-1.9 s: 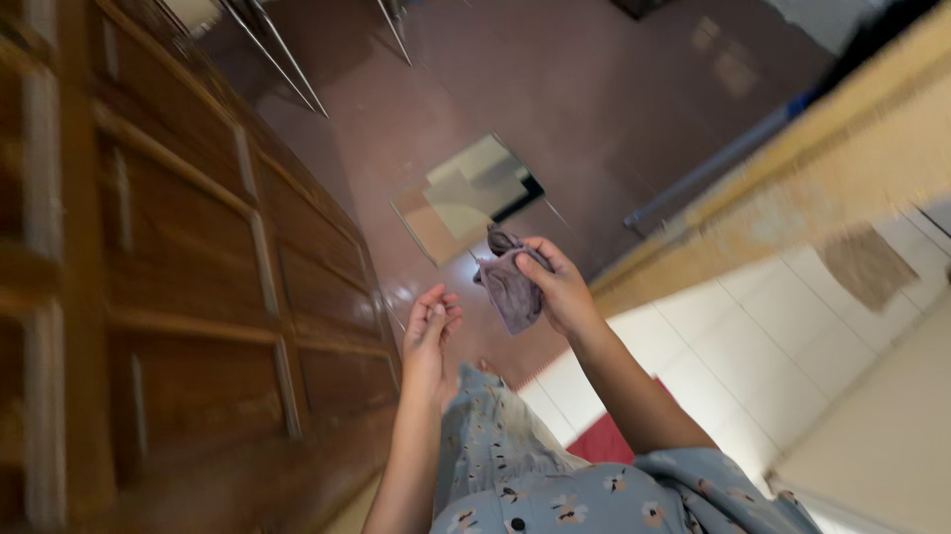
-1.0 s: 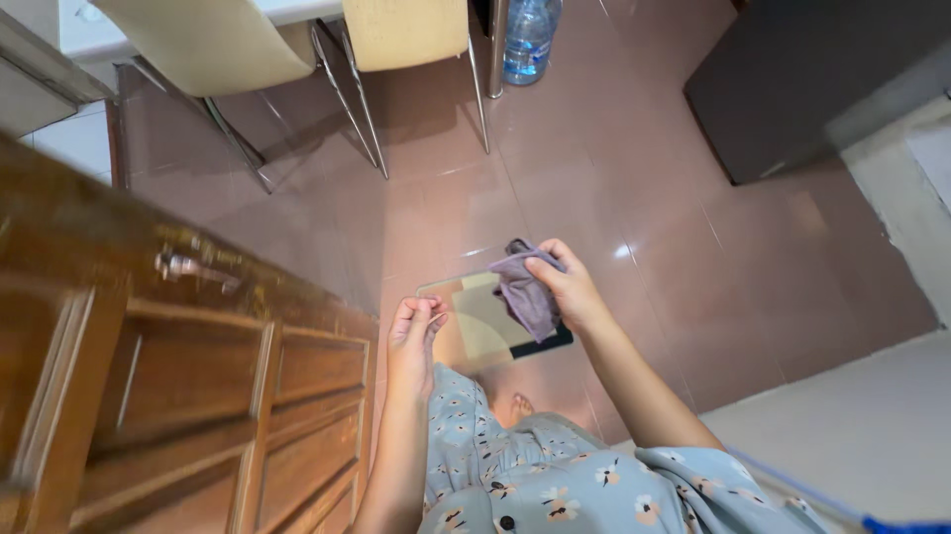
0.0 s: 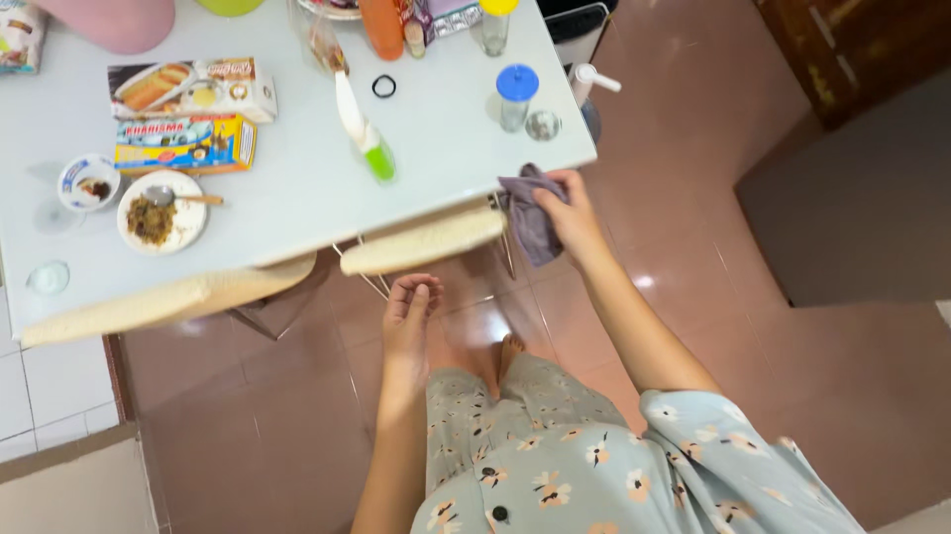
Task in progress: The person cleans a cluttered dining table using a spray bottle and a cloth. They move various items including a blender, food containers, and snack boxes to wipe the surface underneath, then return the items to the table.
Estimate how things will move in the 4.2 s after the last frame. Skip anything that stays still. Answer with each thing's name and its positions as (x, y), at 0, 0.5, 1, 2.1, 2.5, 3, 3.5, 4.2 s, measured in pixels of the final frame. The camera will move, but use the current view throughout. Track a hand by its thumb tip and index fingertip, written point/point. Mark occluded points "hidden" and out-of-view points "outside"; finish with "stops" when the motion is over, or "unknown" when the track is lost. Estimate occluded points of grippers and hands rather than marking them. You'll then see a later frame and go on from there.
purple-gray cloth: (532, 214) (468, 145) (455, 136) stops
blue cup lid: (517, 83) (517, 83) (516, 85) (309, 175) (257, 168) (245, 163) (237, 155) (237, 155)
clear drinking glass: (513, 113) (513, 113) (518, 119) (336, 196) (288, 188) (276, 180) (270, 165) (270, 165)
left hand: (423, 288)/(427, 282) (435, 164)/(439, 159) (494, 150)/(479, 124) (307, 241)/(286, 219) (288, 244)/(268, 225) (281, 229)/(269, 208) (348, 170)/(317, 143) (393, 155)/(352, 164)
right hand: (536, 196)/(543, 182) (474, 152)/(491, 141) (505, 132)/(523, 101) (332, 213)/(329, 184) (281, 202)/(282, 174) (267, 202)/(271, 168) (438, 119)/(432, 112) (488, 52)/(507, 31)

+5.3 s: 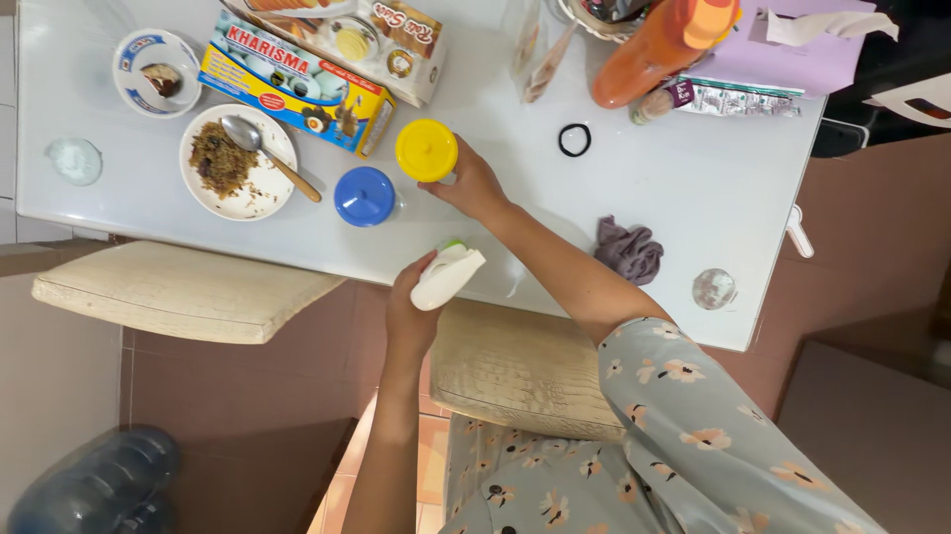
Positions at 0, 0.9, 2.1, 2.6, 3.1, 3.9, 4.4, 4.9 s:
blue cup lid: (364, 196) (364, 196) (364, 196) (364, 196) (364, 196) (364, 196) (361, 164) (351, 171)
yellow cup lid: (426, 150) (377, 140) stops
clear drinking glass: (450, 171) hidden (396, 134) stops
green and white spray bottle: (447, 273) (449, 250) (466, 259) (494, 261) stops
clear plastic snack bag: (539, 56) (533, 39) (444, 168) stops
orange water bottle: (661, 52) (661, 52) (661, 52) (644, 39) outside outside stops
left hand: (448, 286)/(434, 251) (448, 269)/(434, 230) (482, 277)/(458, 244) (485, 278)/(466, 234) (344, 172)/(344, 148) (369, 151)/(375, 126) (371, 160)/(378, 144) (358, 181)/(362, 171)
right hand: (421, 186)/(436, 133) (495, 63)/(569, 39) (610, 124)/(675, 106) (599, 61)/(667, 39) outside (469, 125)/(467, 102) (439, 116)/(429, 114) (459, 117)/(451, 114)

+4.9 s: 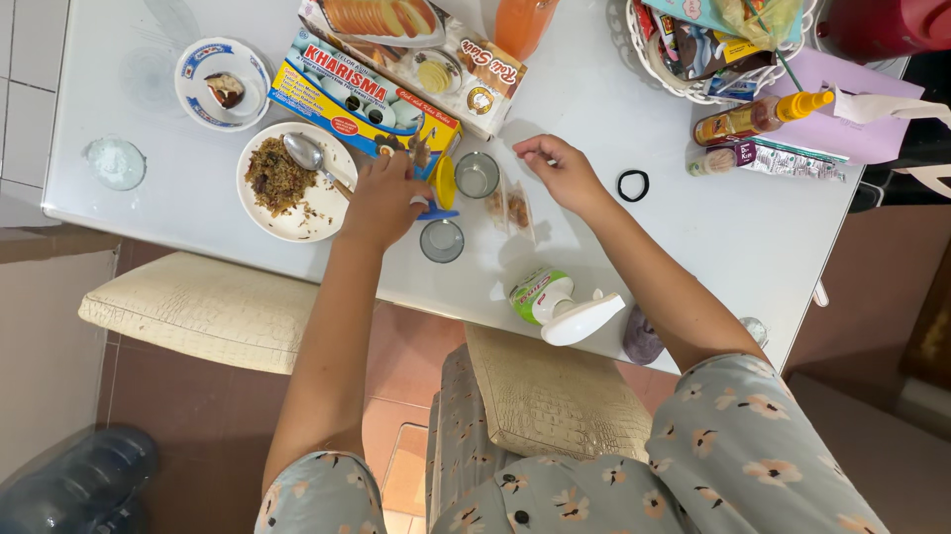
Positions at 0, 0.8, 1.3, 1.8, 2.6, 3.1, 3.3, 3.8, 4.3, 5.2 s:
blue cup lid: (437, 214) (431, 222) (438, 241) (453, 287) (358, 246) (358, 246) (358, 246) (358, 274) (364, 288) (397, 232)
clear drinking glass: (441, 240) (441, 240) (441, 240) (441, 240) (441, 240) (441, 240) (423, 245) (431, 239) (421, 225) hidden
yellow cup lid: (443, 181) (443, 181) (443, 181) (443, 181) (443, 181) (443, 181) (443, 181) (443, 181) (443, 181) (469, 187)
left hand: (422, 212)/(428, 203) (423, 206)/(422, 203) (425, 217)/(412, 214) (441, 249)/(427, 231) (423, 201)/(430, 173) (430, 191)/(439, 165) (415, 183)/(415, 164) (372, 289)/(378, 267) (365, 285)/(372, 274) (406, 238)/(402, 226)
right hand: (527, 157)/(518, 153) (591, 173)/(581, 166) (608, 179)/(597, 171) (488, 352)/(488, 326) (453, 262)/(452, 220) (455, 257)/(458, 220) (421, 274)/(439, 220) (440, 264)/(456, 242) (418, 252)/(435, 211) (473, 235)/(474, 215)

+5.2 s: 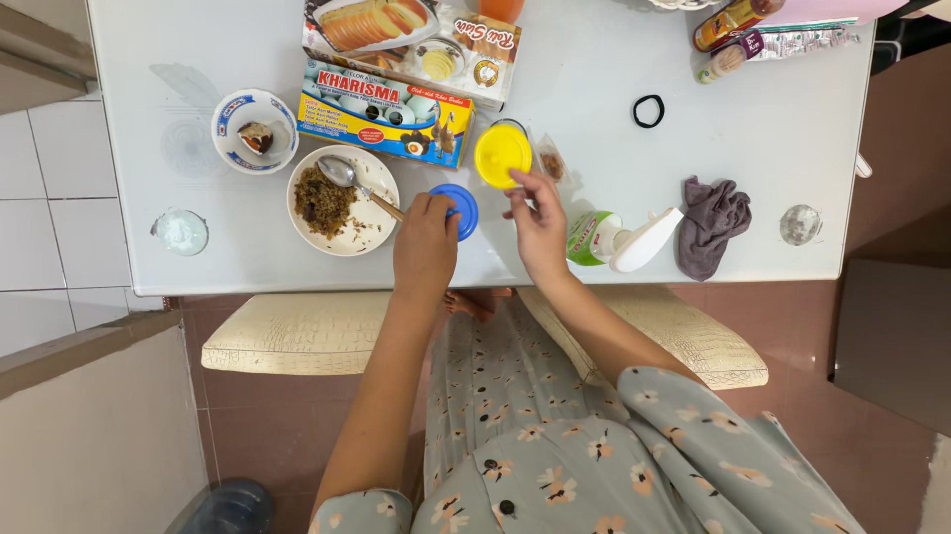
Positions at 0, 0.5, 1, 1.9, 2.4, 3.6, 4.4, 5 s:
lilac tissue box: (825, 10) (825, 10) (825, 10) (825, 10) outside (881, 91) (609, 99) (609, 99)
silver-green medicine strip: (805, 40) (805, 40) (805, 40) (805, 40) (805, 40) (805, 40) (805, 40) (751, 128)
left hand: (458, 218)/(452, 208) (469, 217)/(449, 185) (575, 256)/(587, 235) (774, 229)/(782, 207) (788, 161)/(784, 140) (769, 185)/(742, 171) (713, 218)/(689, 204) (750, 202)/(726, 191)
right hand: (516, 199)/(512, 180) (515, 204)/(514, 178) (758, 252)/(753, 244) (786, 199)/(799, 166) (829, 38)/outside (913, 144)/(922, 83) (679, 133)/(684, 112) (783, 151)/(767, 141)

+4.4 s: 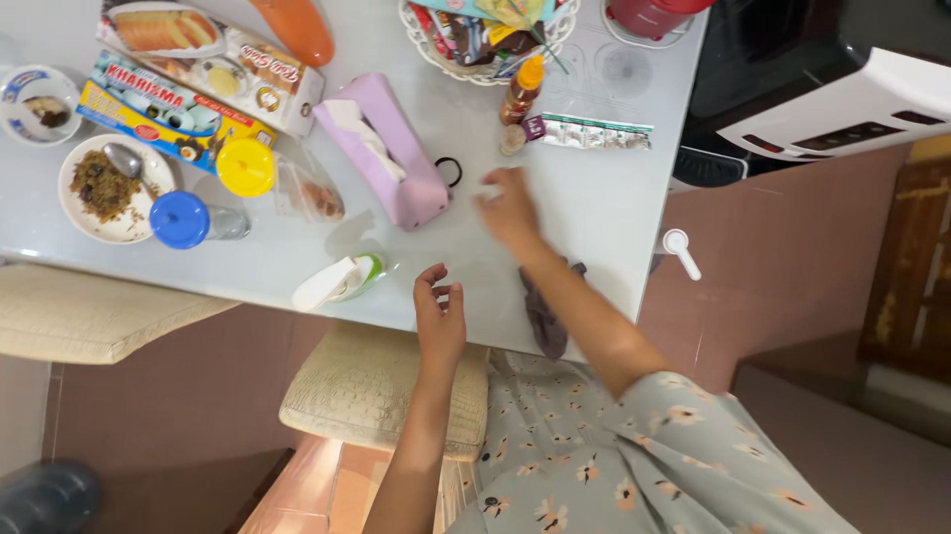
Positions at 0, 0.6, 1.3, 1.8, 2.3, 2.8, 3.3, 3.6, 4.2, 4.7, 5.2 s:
purple-gray cloth: (547, 316) (547, 316) (547, 318) (599, 181) stops
silver-green medicine strip: (594, 133) (540, 211) (540, 251) stops
red blender: (654, 18) (654, 18) (654, 18) (654, 18) outside outside outside (748, 59) (536, 330) (477, 340) (489, 356)
left hand: (457, 286)/(443, 268) (517, 280)/(502, 265) (534, 299)/(523, 281) (593, 213)/(580, 188) (684, 8)/outside outside (734, 27)/outside (707, 182)/(636, 147) (562, 354)/(521, 332) (511, 343)/(462, 339) (519, 367)/(500, 361)
right hand: (478, 201)/(487, 183) (577, 240)/(561, 228) (574, 335)/(571, 313) (641, 103)/(691, 54) outside outside outside (769, 120)/(722, 102) (581, 275)/(555, 261) (512, 267)/(492, 258) (558, 201)/(553, 201)

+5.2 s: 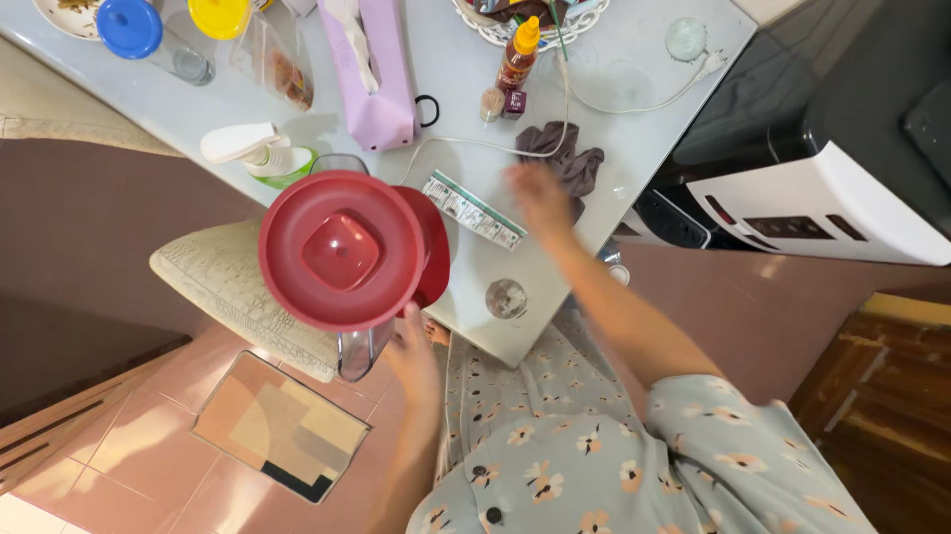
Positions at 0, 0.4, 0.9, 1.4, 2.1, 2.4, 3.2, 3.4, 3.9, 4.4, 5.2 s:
purple-gray cloth: (566, 160) (566, 160) (566, 160) (552, 170) (505, 168) (312, 227) (381, 274) (389, 128) (384, 220) (361, 218) (372, 202)
left hand: (413, 316)/(401, 307) (494, 284)/(485, 275) (549, 235)/(511, 190) (484, 298)/(480, 301) (495, 267)/(497, 255) (499, 304)/(513, 277) (398, 331)/(365, 326) (396, 334)/(362, 326) (401, 337)/(366, 329) stops
right hand: (516, 182)/(514, 182) (611, 123)/(616, 114) (658, 175)/(656, 172) (537, 212)/(540, 187) (528, 191)/(528, 168) (306, 315)/(247, 254) (409, 287)/(379, 301) (366, 119)/(338, 105) (379, 251)/(359, 218) (362, 302)/(323, 277) (381, 261)/(382, 226)

